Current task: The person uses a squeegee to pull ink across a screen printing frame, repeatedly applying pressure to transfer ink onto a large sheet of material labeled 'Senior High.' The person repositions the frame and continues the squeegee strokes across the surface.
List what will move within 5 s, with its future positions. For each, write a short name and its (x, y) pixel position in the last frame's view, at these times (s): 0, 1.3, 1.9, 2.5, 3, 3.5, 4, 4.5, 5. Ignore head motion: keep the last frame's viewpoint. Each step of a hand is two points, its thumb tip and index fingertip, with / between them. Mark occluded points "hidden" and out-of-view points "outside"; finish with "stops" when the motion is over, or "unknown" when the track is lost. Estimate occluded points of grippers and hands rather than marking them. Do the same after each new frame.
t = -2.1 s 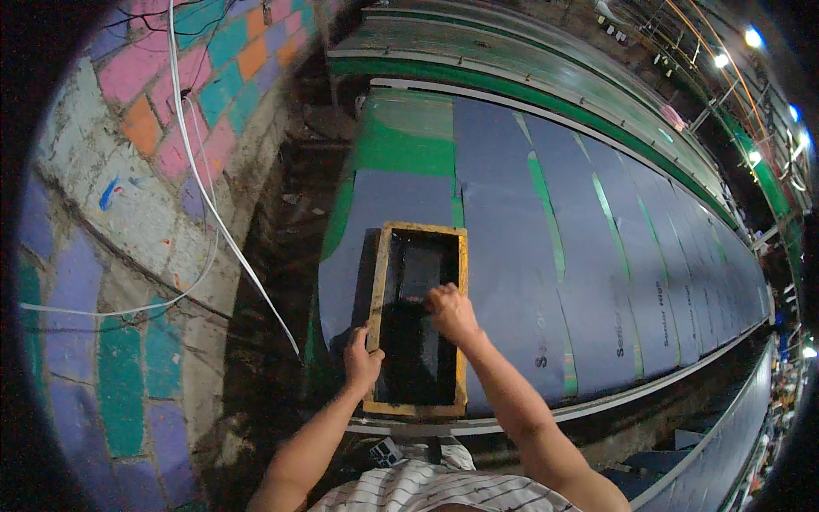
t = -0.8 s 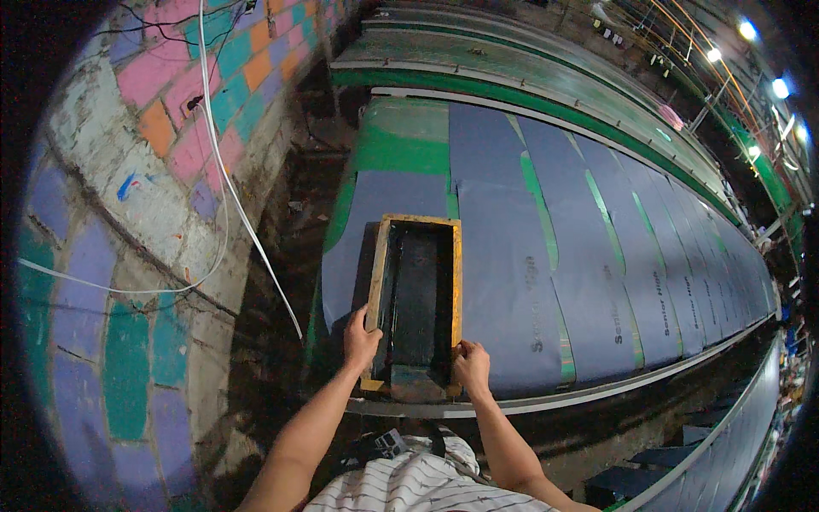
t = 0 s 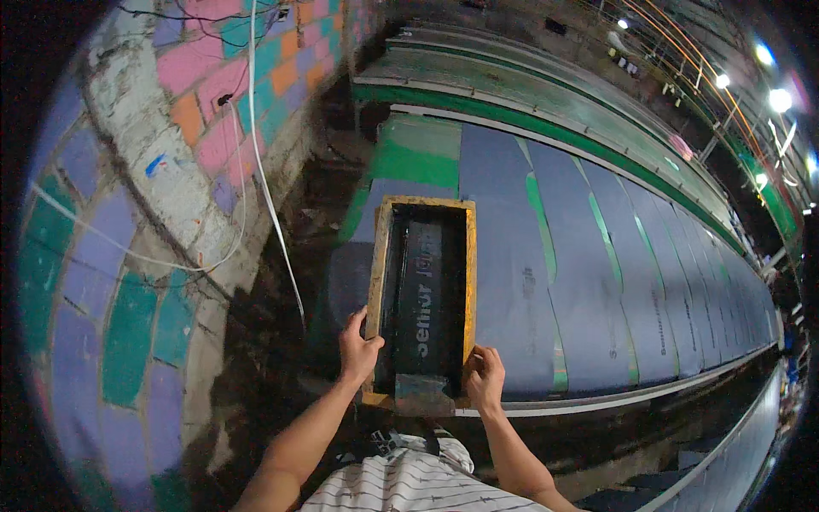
yellow wooden screen printing frame: (424, 298) (312, 392) (259, 317) (274, 262) (315, 203) (331, 196) (337, 156) (362, 130) (389, 117)
small ink-stained squeegee: (424, 394) (384, 455) (299, 394) (280, 337) (288, 266) (301, 246) (306, 201) (333, 163) (354, 140)
left hand: (376, 337)/(366, 307) (310, 446)/(279, 431) (243, 364)/(224, 340) (247, 296)/(240, 273) (279, 223)/(282, 203) (302, 210)/(309, 193) (308, 170)/(315, 156) (336, 137)/(343, 127) (367, 118)/(376, 111)
right hand: (473, 368)/(471, 346) (389, 403)/(384, 398) (315, 345)/(314, 337) (307, 301)/(310, 292) (326, 252)/(331, 242) (330, 247)/(340, 230) (335, 201)/(344, 189) (361, 156)/(366, 153) (379, 138)/(385, 137)

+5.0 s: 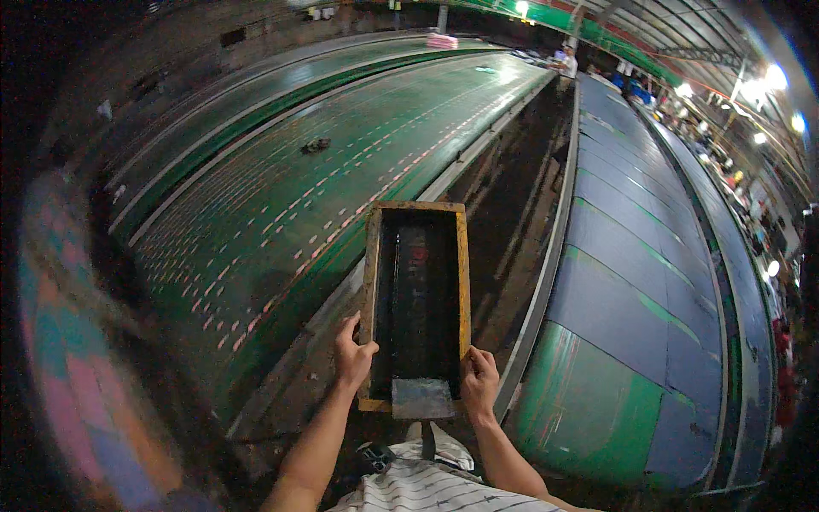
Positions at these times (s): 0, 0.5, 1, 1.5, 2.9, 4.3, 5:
yellow wooden screen printing frame: (416, 306) (476, 267) (566, 249) (609, 284) (608, 296) (608, 298) (599, 308)
small ink-stained squeegee: (422, 398) (444, 347) (518, 295) (549, 285) (552, 277) (555, 281) (547, 289)
left hand: (373, 342)/(361, 311) (426, 286)/(428, 258) (521, 245)/(533, 227) (577, 257)/(593, 254) (587, 261)/(604, 259) (589, 268)/(605, 272) (583, 278)/(598, 280)
right hand: (470, 358)/(470, 347) (499, 333)/(505, 322) (564, 307)/(572, 302) (579, 320)/(589, 323) (544, 333)/(542, 334) (566, 316)/(576, 323) (556, 323)/(567, 330)

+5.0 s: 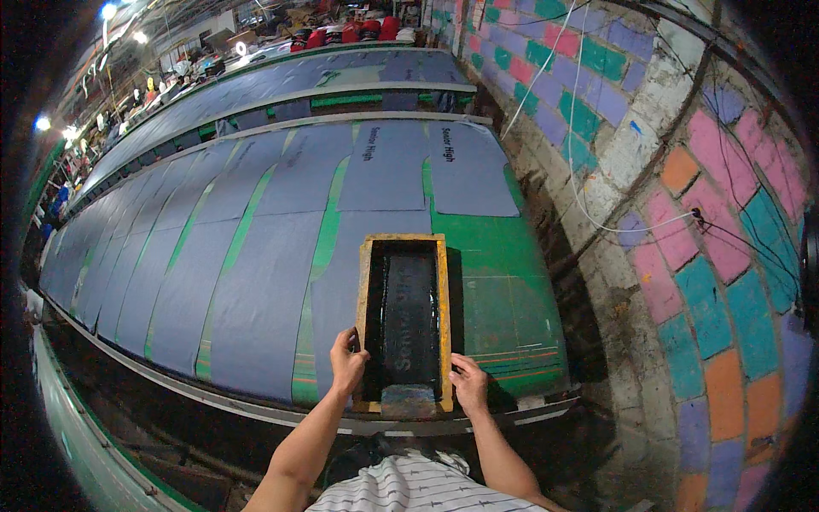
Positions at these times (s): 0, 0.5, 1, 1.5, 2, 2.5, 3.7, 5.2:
small ink-stained squeegee: (408, 401) (409, 399) (408, 401) (406, 376) (415, 396) (409, 322) (408, 274) (404, 401)
left hand: (364, 354)/(357, 329) (364, 354)/(357, 328) (366, 352)/(356, 331) (369, 350)/(359, 328) (369, 351)/(361, 330) (370, 356)/(362, 334) (371, 359)/(363, 336) (352, 359)/(342, 338)
right hand: (448, 375)/(450, 358) (449, 374)/(450, 357) (418, 404)/(421, 385) (423, 380)/(419, 374) (433, 400)/(424, 391) (429, 326)/(419, 320) (422, 278)/(420, 275) (377, 384)/(384, 368)

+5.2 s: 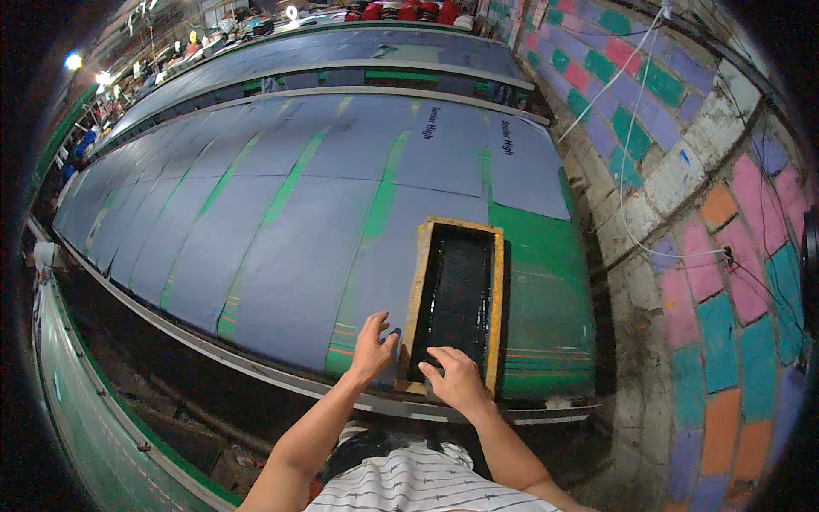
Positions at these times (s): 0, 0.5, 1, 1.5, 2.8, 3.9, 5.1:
left hand: (392, 336)/(384, 312) (297, 333)/(297, 317) (292, 348)/(294, 331) (289, 345)/(292, 329) (206, 314)/(210, 303) (206, 317)/(209, 303) (157, 297)/(160, 286)
right hand: (421, 366)/(430, 350) (343, 357)/(350, 355) (335, 353)/(343, 357) (339, 351)/(344, 357) (233, 320)/(242, 323) (237, 318)/(246, 317) (179, 298)/(184, 301)

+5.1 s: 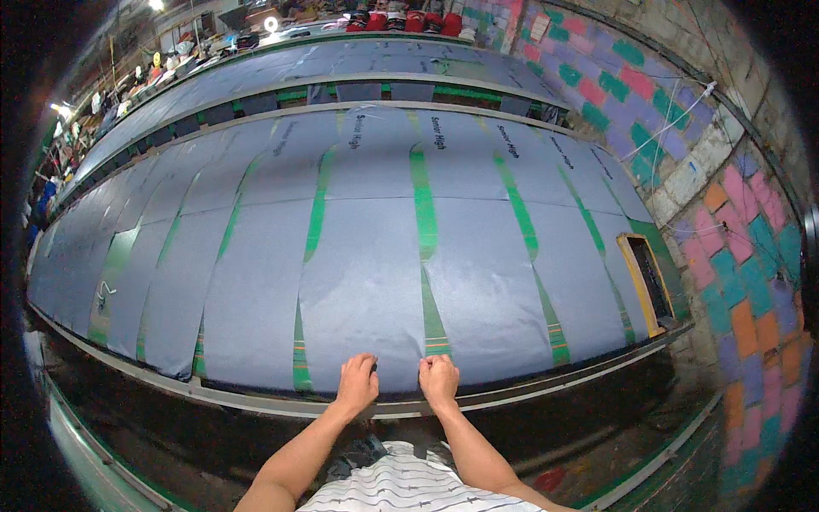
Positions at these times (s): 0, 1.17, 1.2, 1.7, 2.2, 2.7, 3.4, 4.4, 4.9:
left hand: (372, 376)/(373, 359) (335, 381)/(334, 365) (327, 380)/(326, 364) unknown
right hand: (422, 361)/(427, 362) (376, 371)/(380, 370) (368, 370)/(371, 369) (302, 363)/(312, 363) (302, 362)/(309, 366) (303, 361)/(310, 362) (225, 357)/(232, 357) (212, 358)/(220, 362) (182, 348)/(184, 341)

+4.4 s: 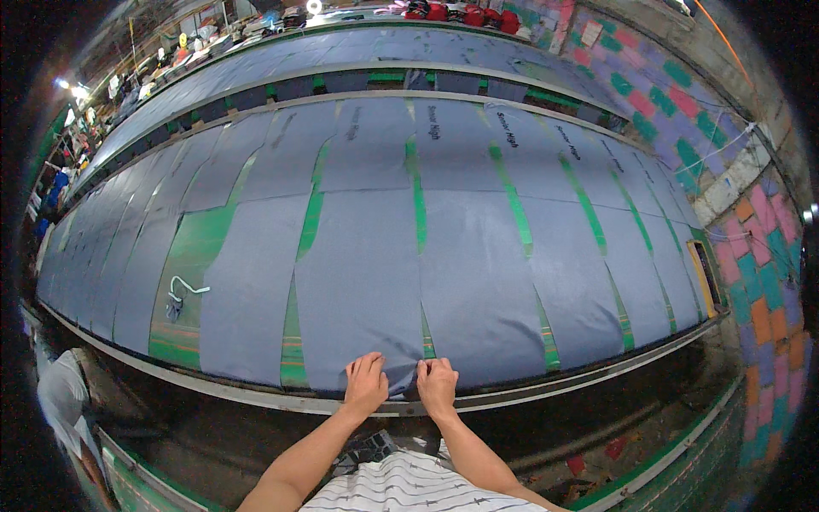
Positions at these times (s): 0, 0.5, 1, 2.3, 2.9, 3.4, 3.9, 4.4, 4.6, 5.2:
left hand: (382, 376)/(382, 360) (339, 366)/(336, 348) (263, 365)/(261, 348) (257, 369)/(256, 353) (200, 350)/(197, 335) (171, 357)/(168, 343) (160, 354)/(159, 343) (157, 352)/(159, 342) (168, 358)/(171, 350) (268, 430)/(277, 426)
right hand: (420, 363)/(425, 365) (375, 358)/(381, 350) (298, 358)/(307, 357) (294, 356)/(303, 352) (221, 342)/(227, 334) (189, 349)/(194, 343) (176, 345)/(180, 343) (173, 354)/(177, 353) (188, 372)/(193, 371) (302, 463)/(310, 465)

